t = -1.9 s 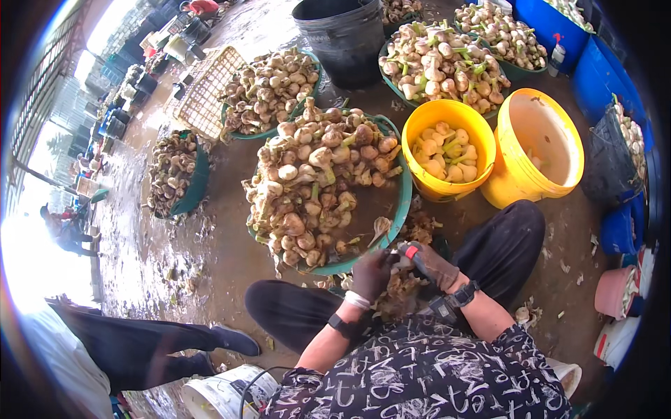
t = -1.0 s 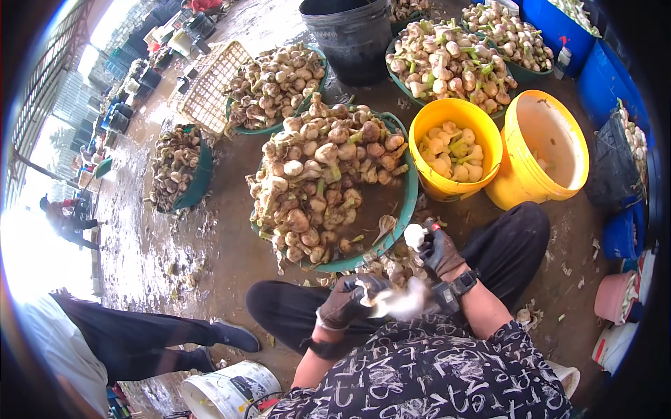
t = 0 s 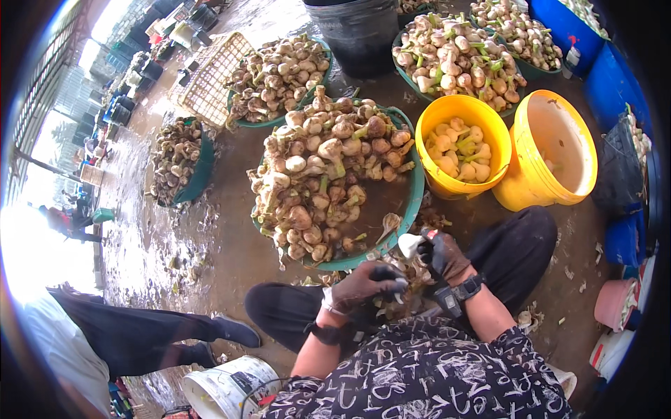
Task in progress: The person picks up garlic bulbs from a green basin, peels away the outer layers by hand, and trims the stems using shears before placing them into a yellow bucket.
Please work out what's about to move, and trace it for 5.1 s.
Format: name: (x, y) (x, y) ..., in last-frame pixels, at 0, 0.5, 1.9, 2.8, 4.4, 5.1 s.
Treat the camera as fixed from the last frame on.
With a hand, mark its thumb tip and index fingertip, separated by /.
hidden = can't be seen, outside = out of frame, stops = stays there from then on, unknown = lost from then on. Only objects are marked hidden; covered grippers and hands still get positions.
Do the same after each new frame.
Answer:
red-handled cutting tool: (431, 235) (417, 235) (410, 265) (424, 243) (416, 253) (404, 271)
left hand: (393, 269)/(397, 271) (371, 241)/(362, 233) (392, 262)/(390, 253) (377, 257)/(371, 252) (392, 256)/(397, 250) (387, 264)/(384, 247)
right hand: (427, 228)/(416, 235) (415, 223)/(406, 237) (400, 262)/(397, 242) (415, 233)/(407, 247) (409, 249)/(401, 254) (404, 263)/(396, 249)

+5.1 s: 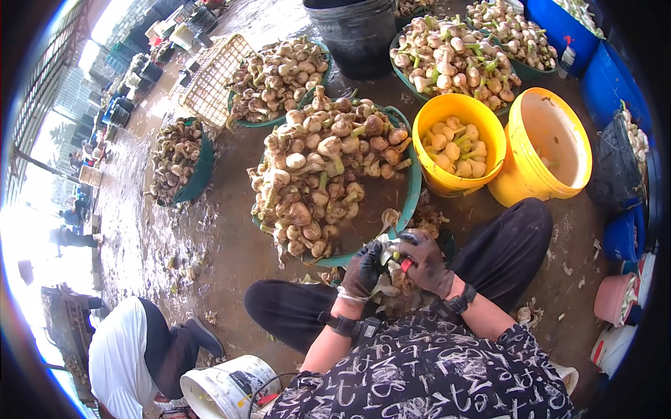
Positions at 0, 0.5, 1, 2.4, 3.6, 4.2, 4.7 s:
red-handled cutting tool: (405, 264) (423, 233) (406, 249) (419, 234) (410, 249) (414, 251) (419, 243)
garlic bulb: (391, 251) (397, 260) (403, 269) (408, 255) hidden hidden hidden
left hand: (388, 258)/(385, 241) (392, 285)/(394, 279) (379, 262)/(373, 240) (403, 267)/(392, 261) (404, 260)/(387, 240) (401, 263)/(388, 251) (398, 257)/(393, 241)
right hand: (404, 256)/(396, 242) (416, 224)/(406, 234) (393, 272)/(389, 255) (411, 236)/(404, 236) (399, 240)/(402, 239) (405, 246)/(405, 256) (415, 238)/(398, 244)

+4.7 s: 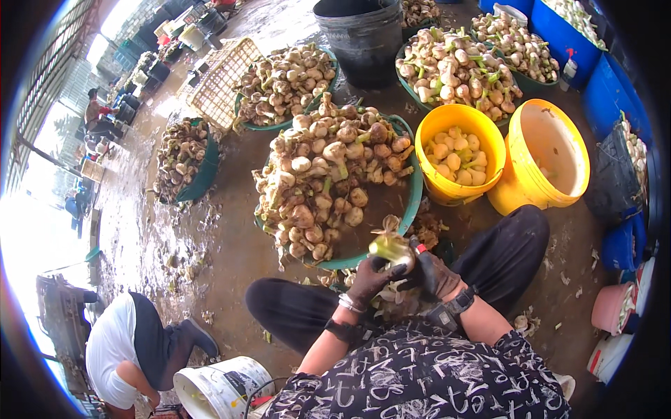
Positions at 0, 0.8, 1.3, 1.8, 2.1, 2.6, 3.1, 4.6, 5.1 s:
red-handled cutting tool: (419, 247) (419, 252) (413, 248) (408, 245) (404, 252) (419, 244) (418, 261) (427, 256) (418, 262)
garlic bulb: (396, 251) (401, 252) (496, 183) hidden hidden hidden hidden hidden hidden
garlic bulb with green stem: hidden hidden hidden (379, 227) (386, 257) (399, 250) (394, 262) (403, 251) (399, 252)
left hand: (399, 260)/(394, 245) (382, 260)/(386, 254) (366, 238)/(354, 222) (381, 226)/(376, 214) (397, 264)/(383, 244) (407, 264)/(398, 244) (384, 261)/(385, 247) (353, 252)/(352, 242) (386, 256)/(385, 246)
right hand: (416, 242)/(399, 248) (409, 250)/(404, 241) (500, 187)/(469, 180) (399, 241)/(392, 250) (398, 245)/(398, 248) (411, 237)/(396, 246) (406, 256)/(397, 243) (417, 254)/(404, 257) (411, 259)/(400, 258)

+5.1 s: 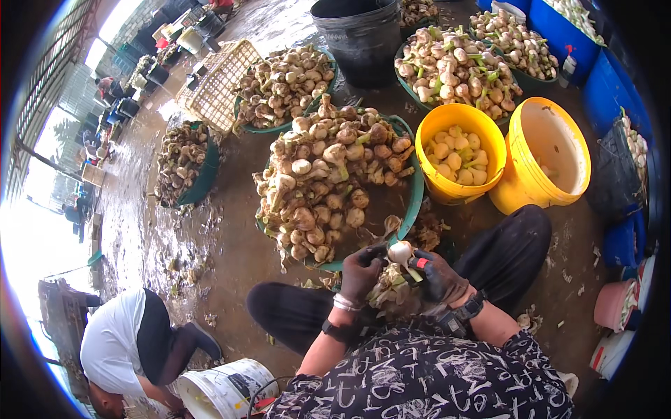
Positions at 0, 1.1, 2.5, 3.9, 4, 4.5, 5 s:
red-handled cutting tool: (419, 263) (464, 219) (399, 250) (391, 291) (390, 291) (415, 240) (409, 244)
garlic bulb with green stem: (401, 252) (433, 203) (478, 144) stops
garlic bulb with green stem: hidden (348, 237) (380, 258) (373, 276) (371, 272) (396, 245) (395, 251)
left hand: (388, 257)/(386, 247) (368, 239)/(355, 233) (391, 267)/(371, 243) (361, 267)/(365, 256) (356, 262)/(363, 254) (381, 302)/(380, 296) (400, 268)/(395, 257)
right hand: (412, 260)/(401, 259) (452, 213)/(432, 215) (391, 241)/(390, 253) (392, 283)/(371, 265) (387, 280)/(367, 267) (407, 233)/(397, 228) (404, 234)/(403, 236)

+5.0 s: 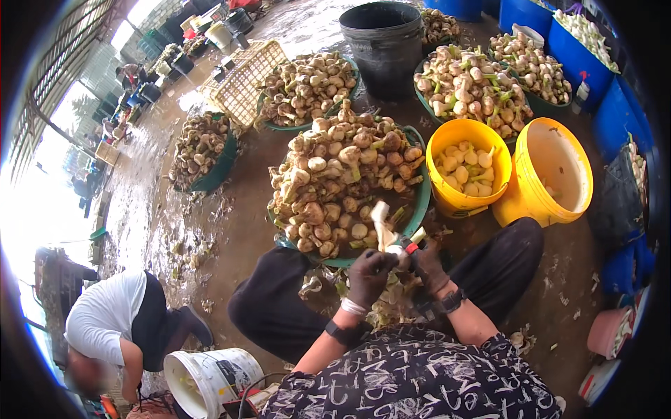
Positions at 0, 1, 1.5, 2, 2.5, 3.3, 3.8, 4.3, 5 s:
red-handled cutting tool: (410, 247) (431, 244) (417, 252) (429, 244) (424, 261) (437, 238) (436, 238) (420, 249) (429, 246)
garlic bulb: hidden hidden (403, 254) (415, 257) (404, 261) (417, 250) (422, 252) (414, 270) (401, 248)
left hand: (399, 266)/(396, 256) (402, 229)/(388, 214) (409, 262)/(399, 238) (410, 258)/(389, 227) (385, 250)/(388, 246) (380, 290)/(384, 274) (396, 289)/(399, 281) (412, 272)/(408, 268) (400, 258)/(399, 254)
right hand: (406, 237)/(405, 239) (422, 235)/(417, 245) (412, 244)/(413, 249) (421, 245)/(406, 248) (412, 255)/(402, 243) (428, 230)/(419, 232) (429, 229)/(417, 238) (417, 242)/(409, 252) (423, 235)/(403, 239)

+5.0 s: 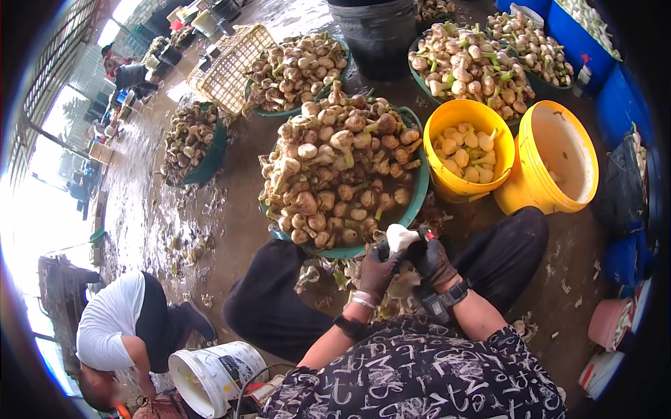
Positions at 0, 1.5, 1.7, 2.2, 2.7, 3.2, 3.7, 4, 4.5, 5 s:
red-handled cutting tool: (429, 236) (403, 253) (404, 256) (421, 237) (417, 253) (419, 235) (406, 249) (404, 253) (412, 248) (427, 229)
garlic bulb with green stem: hidden (391, 260) (391, 261) (403, 248) (395, 253) (401, 237) (388, 250) (387, 263) (388, 247) (405, 242)
left hand: (399, 248)/(398, 243) (401, 271)/(392, 243) (398, 272)/(391, 248) (396, 254)/(380, 229) (381, 255)/(383, 249) (377, 257)/(381, 250) (400, 260)/(380, 231) (393, 272)/(383, 250) (387, 246)/(388, 236) (373, 312)/(365, 298)
right hand: (423, 224)/(401, 228) (396, 246)/(401, 251) (398, 249)/(399, 248) (415, 225)/(396, 242) (405, 247)/(393, 240) (413, 228)/(409, 228) (399, 244)/(398, 248) (396, 246)/(396, 242) (405, 240)/(395, 227) (422, 223)/(414, 224)

